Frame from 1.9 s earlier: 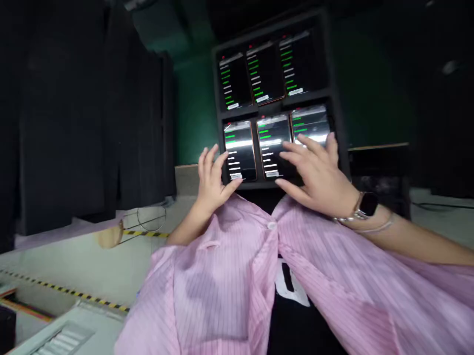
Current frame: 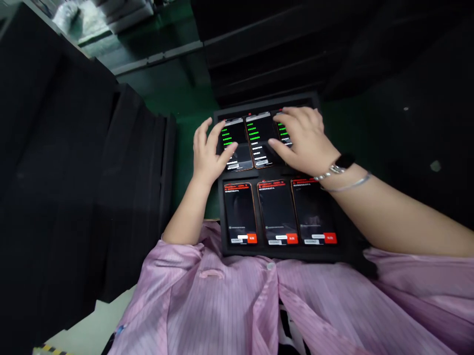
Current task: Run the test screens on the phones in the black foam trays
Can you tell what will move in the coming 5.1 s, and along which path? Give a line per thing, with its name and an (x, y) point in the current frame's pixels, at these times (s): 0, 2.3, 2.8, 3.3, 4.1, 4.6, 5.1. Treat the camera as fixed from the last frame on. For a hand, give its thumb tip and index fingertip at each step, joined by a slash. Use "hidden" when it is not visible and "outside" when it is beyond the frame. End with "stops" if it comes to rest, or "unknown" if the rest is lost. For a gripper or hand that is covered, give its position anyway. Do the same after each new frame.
left hand: (236, 141)/(224, 122) (238, 170)/(238, 167) (232, 159)/(236, 157) (249, 165)/(241, 138) (245, 162)/(239, 134) (240, 161)/(236, 133) (232, 154)/(226, 131)

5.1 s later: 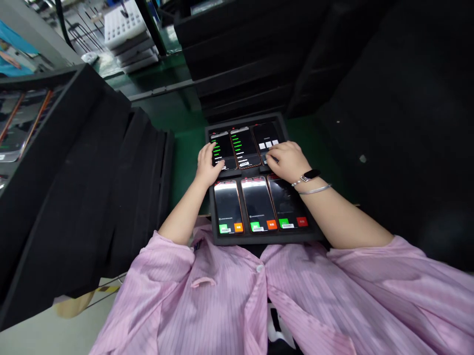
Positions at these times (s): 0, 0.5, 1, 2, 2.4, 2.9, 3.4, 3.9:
left hand: (222, 161)/(217, 143) (213, 156)/(208, 144) (213, 157)/(209, 147) (215, 156)/(211, 148) (215, 153)/(209, 145) (228, 228)/(216, 207) (231, 227)/(222, 207) unknown
right hand: (268, 155)/(265, 159) (269, 156)/(265, 159) (269, 156)/(266, 159) (274, 154)/(271, 146) (286, 150)/(283, 134) (272, 244)/(259, 241) (295, 239)/(286, 231) (287, 246)/(280, 243)

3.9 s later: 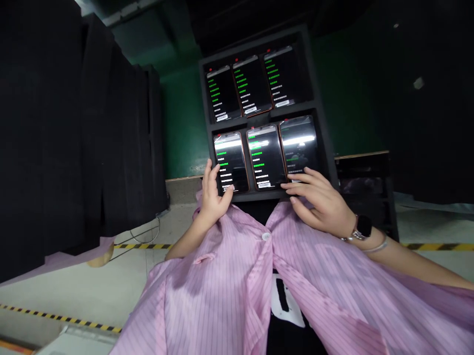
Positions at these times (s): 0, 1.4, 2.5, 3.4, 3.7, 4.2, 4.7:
right hand: (290, 199)/(283, 196) (263, 158)/(263, 129) (267, 102)/(277, 84) (261, 188)/(258, 167) (258, 189)/(258, 165) (262, 200)/(261, 185) (263, 199)/(261, 186)

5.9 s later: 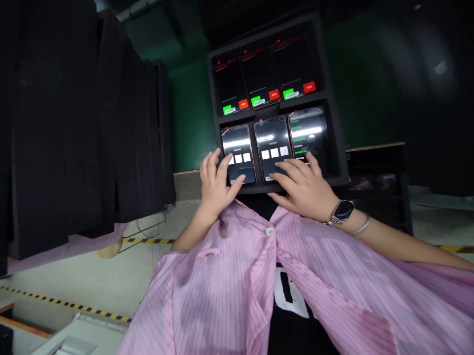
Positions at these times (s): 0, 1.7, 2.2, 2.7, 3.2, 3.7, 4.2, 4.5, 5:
right hand: (270, 191)/(271, 177) (287, 187)/(295, 167) (287, 186)/(295, 167) (287, 186)/(295, 166) (296, 184)/(306, 156) (313, 111)/(318, 74) (265, 107)/(256, 100) (296, 98)/(279, 83) (295, 185)/(287, 175)

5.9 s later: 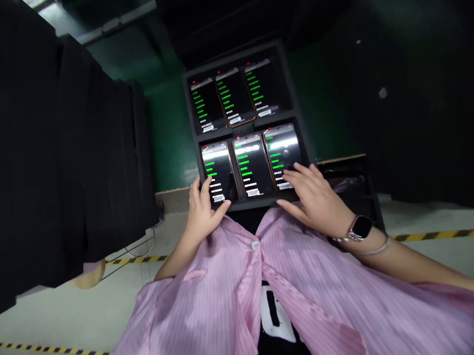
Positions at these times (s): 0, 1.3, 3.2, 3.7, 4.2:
smartphone with orange edges: (252, 166) (252, 166) (252, 166) (240, 172) (217, 184)
smartphone with orange edges: (284, 156) (284, 156) hidden (359, 138) (288, 160)
left hand: (229, 204)/(210, 177) (216, 153)/(207, 149) (239, 154)/(230, 142) unknown
right hand: (278, 204)/(277, 178) (268, 138)/(268, 131) unknown

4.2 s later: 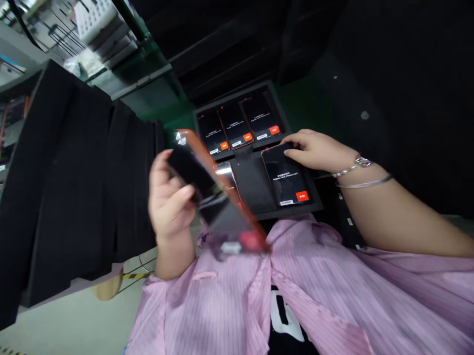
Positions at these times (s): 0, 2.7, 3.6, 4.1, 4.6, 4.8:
smartphone with orange edges: (213, 132) (161, 116) (214, 136) stops
smartphone with orange edges: (236, 124) (236, 124) (233, 123) (246, 108) (265, 89) (240, 122)
smartphone with orange edges: (216, 195) (251, 184) stops
left hand: (200, 181)/(177, 149) (137, 108)/(114, 92) (204, 121)/(199, 119) (197, 125)/(197, 123) (208, 152)/(201, 129) (208, 151)/(199, 127)
right hand: (285, 152)/(278, 146) (249, 94)/(248, 93) (229, 110)/(230, 96) unknown

